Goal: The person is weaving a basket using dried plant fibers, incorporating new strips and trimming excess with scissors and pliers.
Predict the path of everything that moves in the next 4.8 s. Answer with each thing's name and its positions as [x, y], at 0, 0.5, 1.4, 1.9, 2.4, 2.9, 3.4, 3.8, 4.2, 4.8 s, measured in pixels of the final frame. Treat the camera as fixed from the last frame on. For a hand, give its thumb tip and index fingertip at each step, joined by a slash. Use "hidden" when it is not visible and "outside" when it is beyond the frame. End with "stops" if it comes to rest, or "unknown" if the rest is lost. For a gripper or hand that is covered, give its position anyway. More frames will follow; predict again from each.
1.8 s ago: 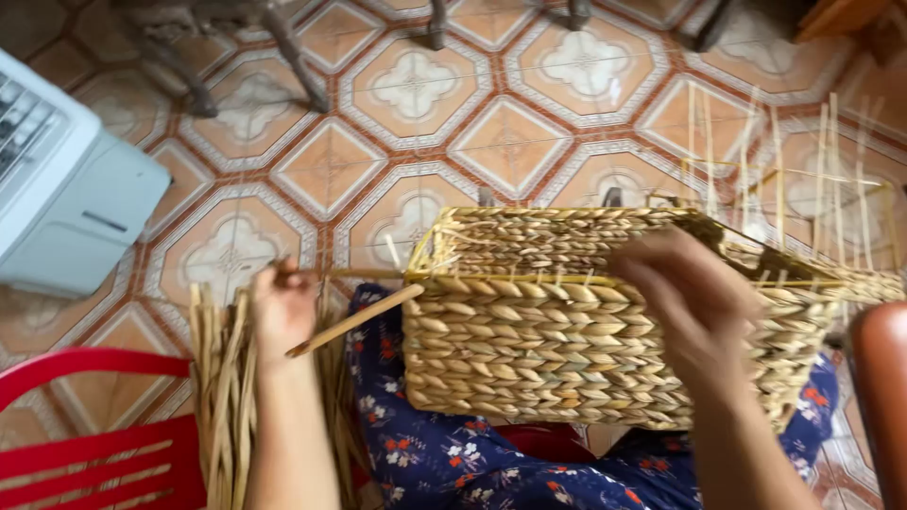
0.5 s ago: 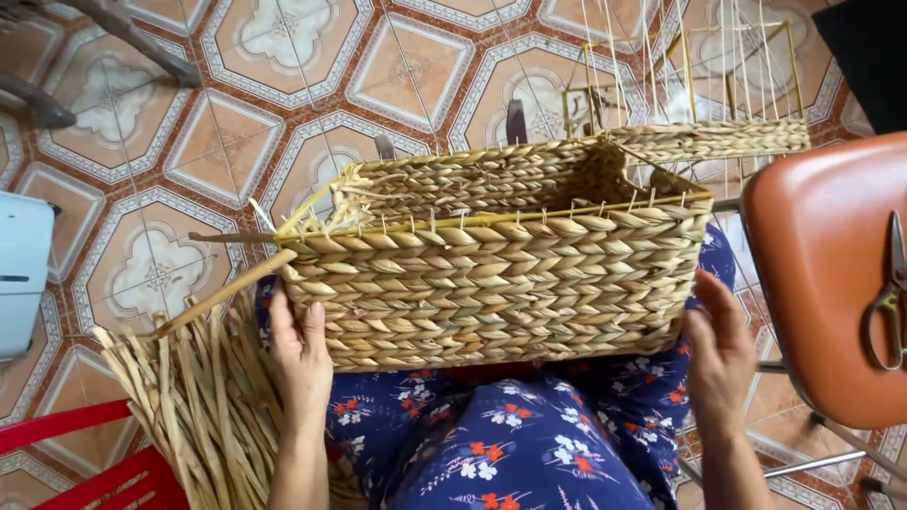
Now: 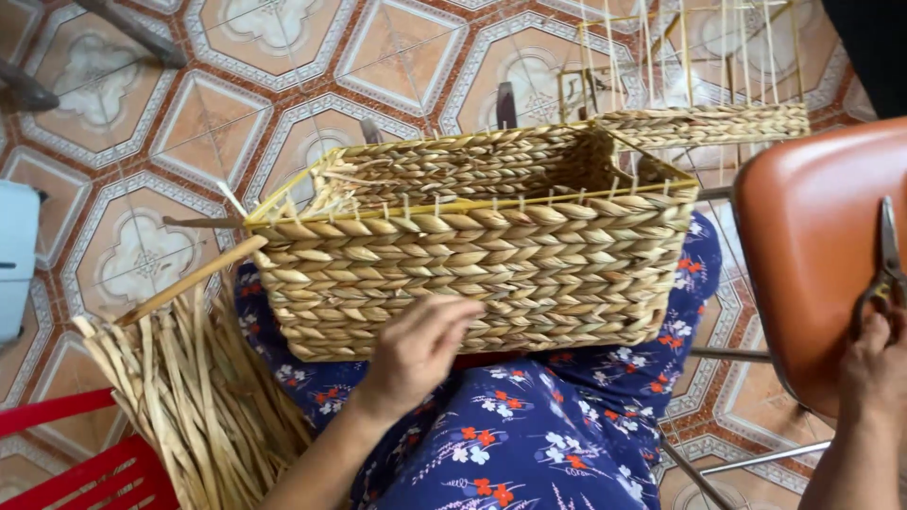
woven rectangular basket: [475, 248] [479, 248] [487, 253] [461, 276] [469, 260] [481, 266] [468, 269] [482, 266] [493, 258] [489, 261]
brass-handled scissors: [887, 278] [902, 296] [666, 341] hidden hidden hidden hidden hidden hidden hidden
left hand: [469, 323]/[474, 309] [601, 302]/[596, 300] [608, 288]/[606, 285] [446, 270]/[436, 254] [288, 254]/[296, 231] [298, 276]/[306, 249] [293, 269]/[299, 247] [304, 276]/[310, 239] [322, 261]/[319, 227] [322, 261]/[318, 238]
right hand: [872, 316]/[881, 312] [877, 344]/[888, 336] [678, 382]/[690, 334] unknown

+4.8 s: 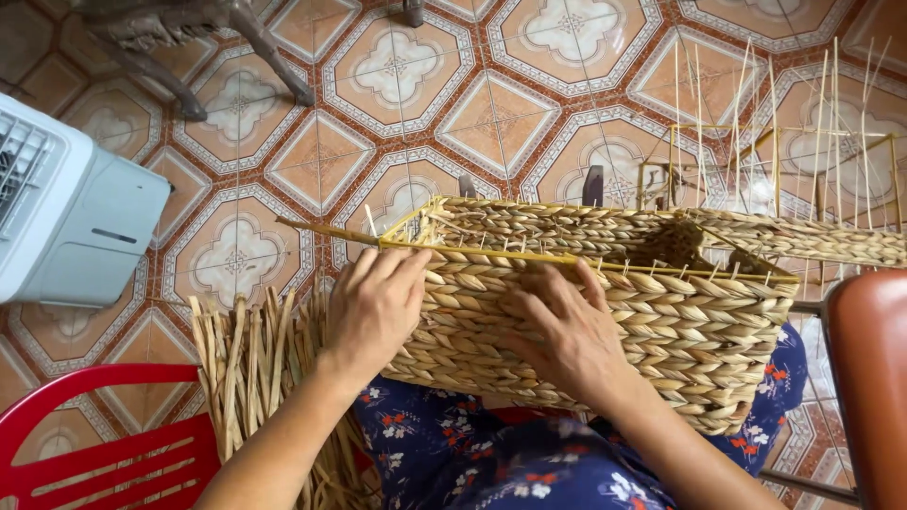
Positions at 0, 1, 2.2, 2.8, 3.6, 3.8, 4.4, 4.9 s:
woven rectangular basket: [581, 312] [578, 302] [565, 306] [565, 308] [570, 317] [566, 313] [558, 313] [554, 318]
left hand: [421, 277]/[423, 256] [616, 281]/[617, 221] [598, 297]/[597, 269] [643, 314]/[645, 296] [467, 285]/[470, 257] [469, 279]/[471, 263] [392, 276]/[359, 268] [387, 259]/[387, 250]
right hand: [505, 339]/[514, 294] [688, 339]/[703, 297] [708, 290]/[728, 231] [697, 309]/[694, 291] [540, 306]/[561, 284] [538, 300]/[553, 281] [489, 225]/[485, 202] [396, 241]/[391, 233]

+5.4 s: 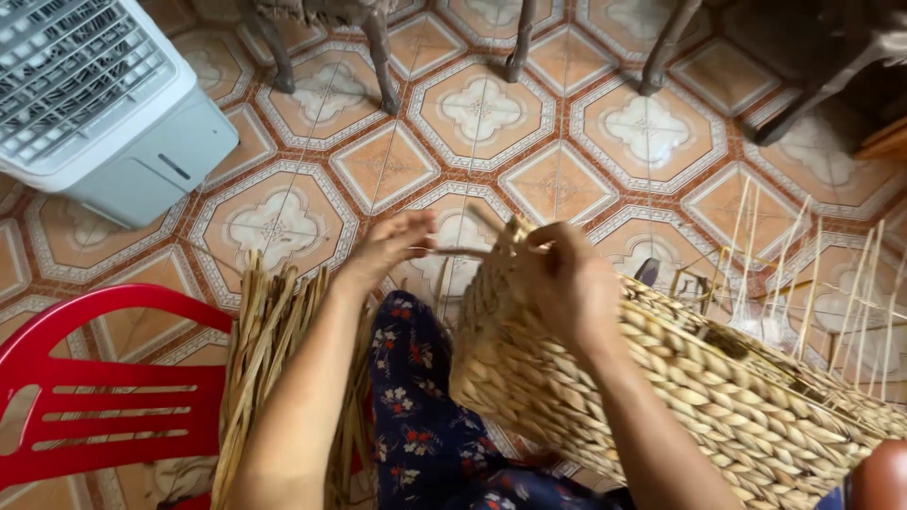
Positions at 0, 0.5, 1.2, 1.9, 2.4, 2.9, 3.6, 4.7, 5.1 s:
woven rectangular basket: [666, 390] [629, 406] [646, 422] [645, 406] [651, 413] [659, 427] [649, 414] [656, 419] [656, 419]
left hand: [426, 229]/[437, 218] [471, 332]/[464, 272] [531, 411]/[537, 387] outside [741, 440]/[713, 426] [735, 464]/[729, 455] [803, 489]/[782, 472] outside/[776, 475] [737, 495]/[753, 467]
right hand: [527, 254]/[537, 240] [883, 446]/[901, 424] outside/[837, 499] [843, 479]/[854, 468] [828, 469]/[841, 474] outside/[829, 483] [820, 480]/[834, 469] [821, 473]/[837, 476] [842, 494]/[850, 478]

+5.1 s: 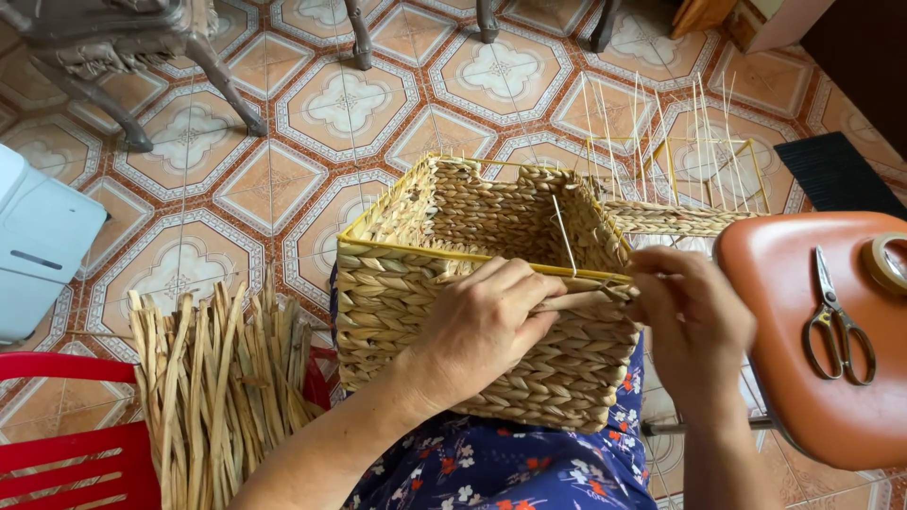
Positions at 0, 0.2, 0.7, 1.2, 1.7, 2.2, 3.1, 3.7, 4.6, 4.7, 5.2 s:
left hand: [555, 319]/[554, 290] [551, 308]/[548, 290] [584, 279]/[579, 277] [585, 314]/[583, 292] [536, 284]/[520, 277] [527, 284]/[518, 285] [549, 290]/[534, 263] [573, 303]/[564, 284] [590, 302]/[582, 266] [594, 297]/[588, 281] [569, 300]/[561, 287]
right hand: [629, 285]/[630, 270] [582, 312]/[583, 280] [610, 290]/[613, 280] [580, 277]/[589, 263] [580, 280]/[585, 276] [568, 310]/[570, 280] [587, 312]/[570, 286] [597, 243]/[575, 235] [625, 293]/[635, 267] [618, 304]/[635, 280] [607, 328]/[602, 311]

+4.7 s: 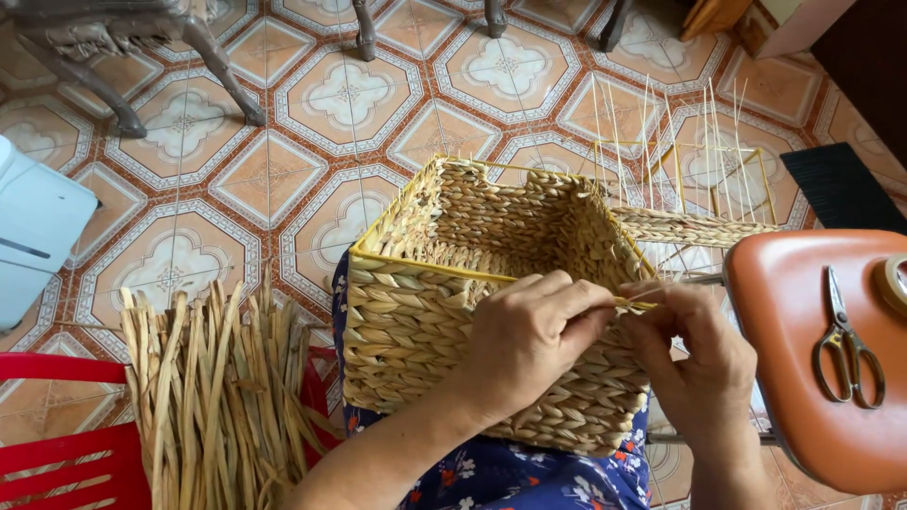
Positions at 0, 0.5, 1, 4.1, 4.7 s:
woven rectangular basket: [499, 302] [500, 300] [499, 301] [555, 274] [555, 266]
dried plant fiber strip: hidden hidden hidden [184, 350] [102, 373]
left hand: [607, 312]/[602, 296] [581, 314]/[574, 301] [550, 344]/[547, 313] [154, 326]/[159, 321] [11, 335]/[18, 325]
right hand: [630, 319]/[650, 296] [618, 342]/[615, 327] [656, 322]/[659, 288] [672, 348]/[663, 335] [639, 361]/[627, 348]

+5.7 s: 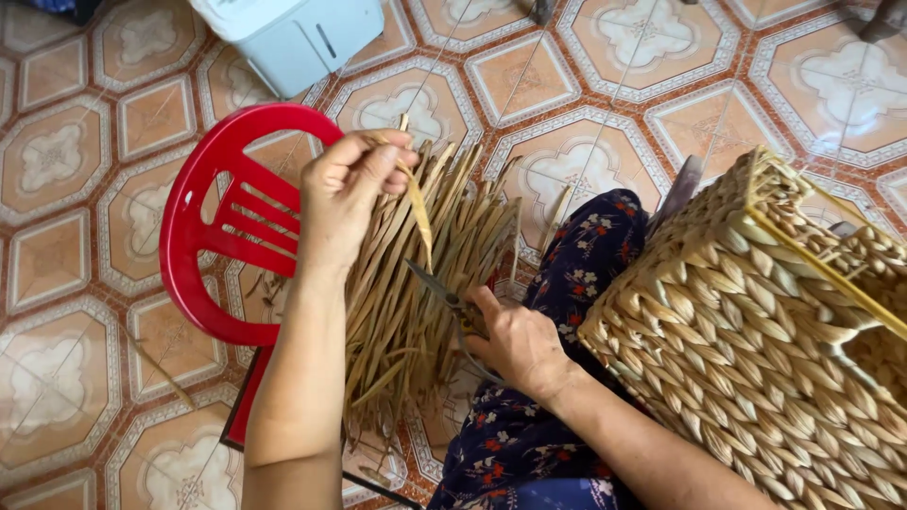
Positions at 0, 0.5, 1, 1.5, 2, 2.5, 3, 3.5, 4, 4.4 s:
woven rectangular basket: [765, 340] [765, 340] [765, 340] [760, 353] [761, 349] [780, 366] [755, 357] [763, 361] [766, 368] [768, 366]
brass-handled scissors: [461, 309] outside outside outside stops
dried plant fiber strip: [417, 205] [483, 197] outside outside outside outside outside outside outside [867, 458]
left hand: [389, 149]/[400, 137] [465, 137]/[471, 142] outside outside outside outside outside outside [899, 446]/outside outside
right hand: [464, 345]/[480, 296] outside outside outside outside outside outside outside outside outside

